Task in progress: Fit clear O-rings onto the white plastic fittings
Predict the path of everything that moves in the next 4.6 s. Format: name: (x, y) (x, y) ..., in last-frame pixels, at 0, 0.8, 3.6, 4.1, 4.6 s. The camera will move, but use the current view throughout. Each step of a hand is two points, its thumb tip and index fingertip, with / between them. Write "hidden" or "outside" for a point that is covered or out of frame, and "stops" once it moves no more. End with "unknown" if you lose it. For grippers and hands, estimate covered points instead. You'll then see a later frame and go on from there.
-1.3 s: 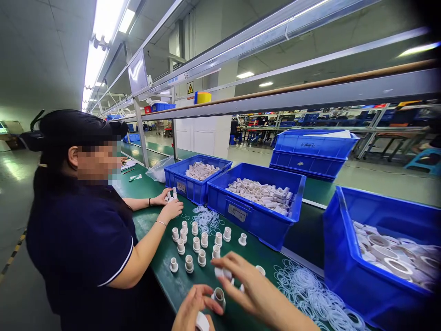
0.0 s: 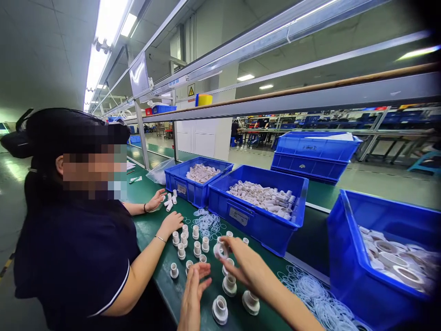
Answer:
handful of white ring nuts: hidden hidden hidden outside (373, 261)
left hand: (198, 272)/(208, 269) (179, 214)/(183, 219) outside outside (379, 230)/(363, 233)
right hand: (223, 259)/(217, 246) (219, 247)/(222, 243) unknown

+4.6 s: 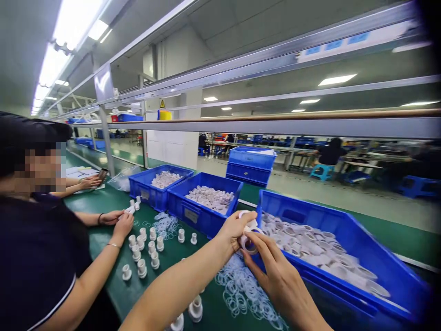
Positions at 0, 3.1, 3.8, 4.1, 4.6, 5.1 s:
handful of white ring nuts: (248, 230) (154, 295) (156, 302) (156, 302) (156, 303) (132, 321)
white plastic ring nut: hidden (161, 278) (166, 252) (156, 254) (160, 268) hidden
white plastic fitting: hidden (153, 260) (153, 260) (153, 260) (162, 263) hidden
white plastic ring nut: hidden hidden hidden hidden (158, 291) (146, 254)
left hand: (255, 211)/(250, 215) (129, 207)/(137, 209) (140, 210)/(142, 208) (139, 210)/(145, 214) (139, 217)/(140, 220) (134, 216)/(135, 212)
right hand: (248, 251)/(245, 231) (165, 281)/(161, 272) (167, 253)/(165, 251) (158, 257)/(155, 254) (160, 270)/(157, 267) (148, 260)/(147, 256)

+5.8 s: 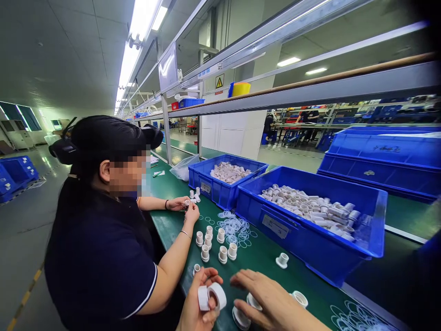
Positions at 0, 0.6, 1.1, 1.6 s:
white plastic ring nut: (217, 296) (235, 249) (249, 283) (249, 283)
white plastic fitting: (232, 251) (234, 247) (250, 278) (249, 279)
white plastic ring nut: (203, 298) (207, 302) (213, 301) (227, 250)
left hand: (202, 267)/(214, 274) (208, 273)/(218, 280) (211, 270)/(226, 279) (189, 198)/(195, 196)
right hand: (239, 310)/(229, 291) (237, 253)/(232, 247) (247, 272)/(242, 266) (227, 255)/(223, 250)

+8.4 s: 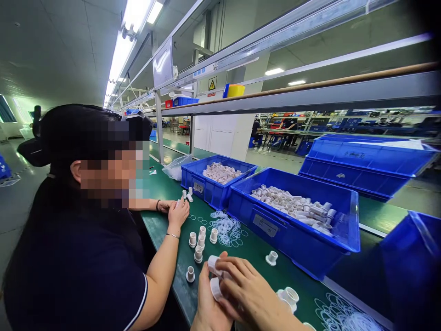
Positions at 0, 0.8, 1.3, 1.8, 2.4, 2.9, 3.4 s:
handful of white ring nuts: (217, 285) (217, 306) (220, 306) (217, 318) (221, 326) (227, 330) hidden
white plastic ring nut: (215, 266) (219, 250) (252, 281) hidden hidden hidden hidden
white plastic fitting: (214, 235) (220, 246) (252, 280) (252, 280) (252, 280) (252, 280) hidden
white plastic ring nut: hidden hidden hidden (203, 248) (225, 284) (235, 293) (235, 293)
white plastic fitting: (198, 254) (198, 254) (198, 254) (210, 264) (226, 278) (236, 288) (236, 288)
left hand: (210, 258)/(222, 252) (205, 279)/(211, 269) (187, 204)/(190, 197) (203, 261)/(211, 270) (206, 284)/(206, 305) (216, 263)/(214, 270) (198, 296)/(201, 296)
right hand: (221, 303)/(223, 299) (218, 249)/(221, 248) (217, 310)/(216, 297) (204, 253)/(202, 251) (224, 278)/(229, 280) (230, 330)/(228, 330) (229, 273)/(226, 271)

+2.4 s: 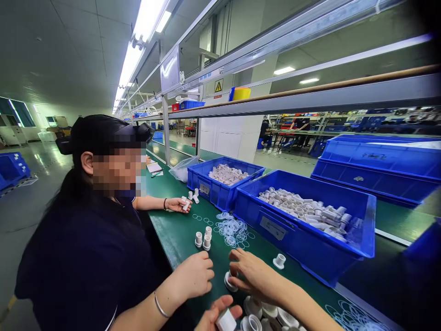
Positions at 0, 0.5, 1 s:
white plastic ring nut: (231, 282) (240, 290) (240, 290)
white plastic fitting: (232, 277) (241, 284) (241, 284)
left hand: (212, 282)/(212, 301) (221, 261)/(219, 268) (204, 291)/(207, 292)
right hand: (230, 277)/(234, 280) (236, 326)/(234, 326) (235, 271)/(231, 269)

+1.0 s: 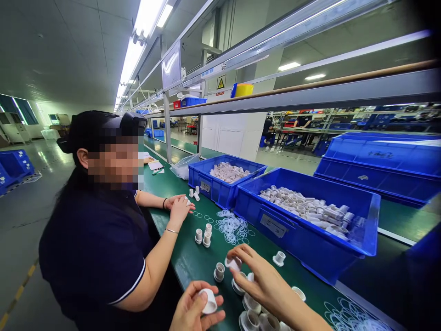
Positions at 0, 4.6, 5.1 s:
left hand: (203, 285)/(206, 287) (294, 189)/(284, 203) (264, 264)/(264, 254)

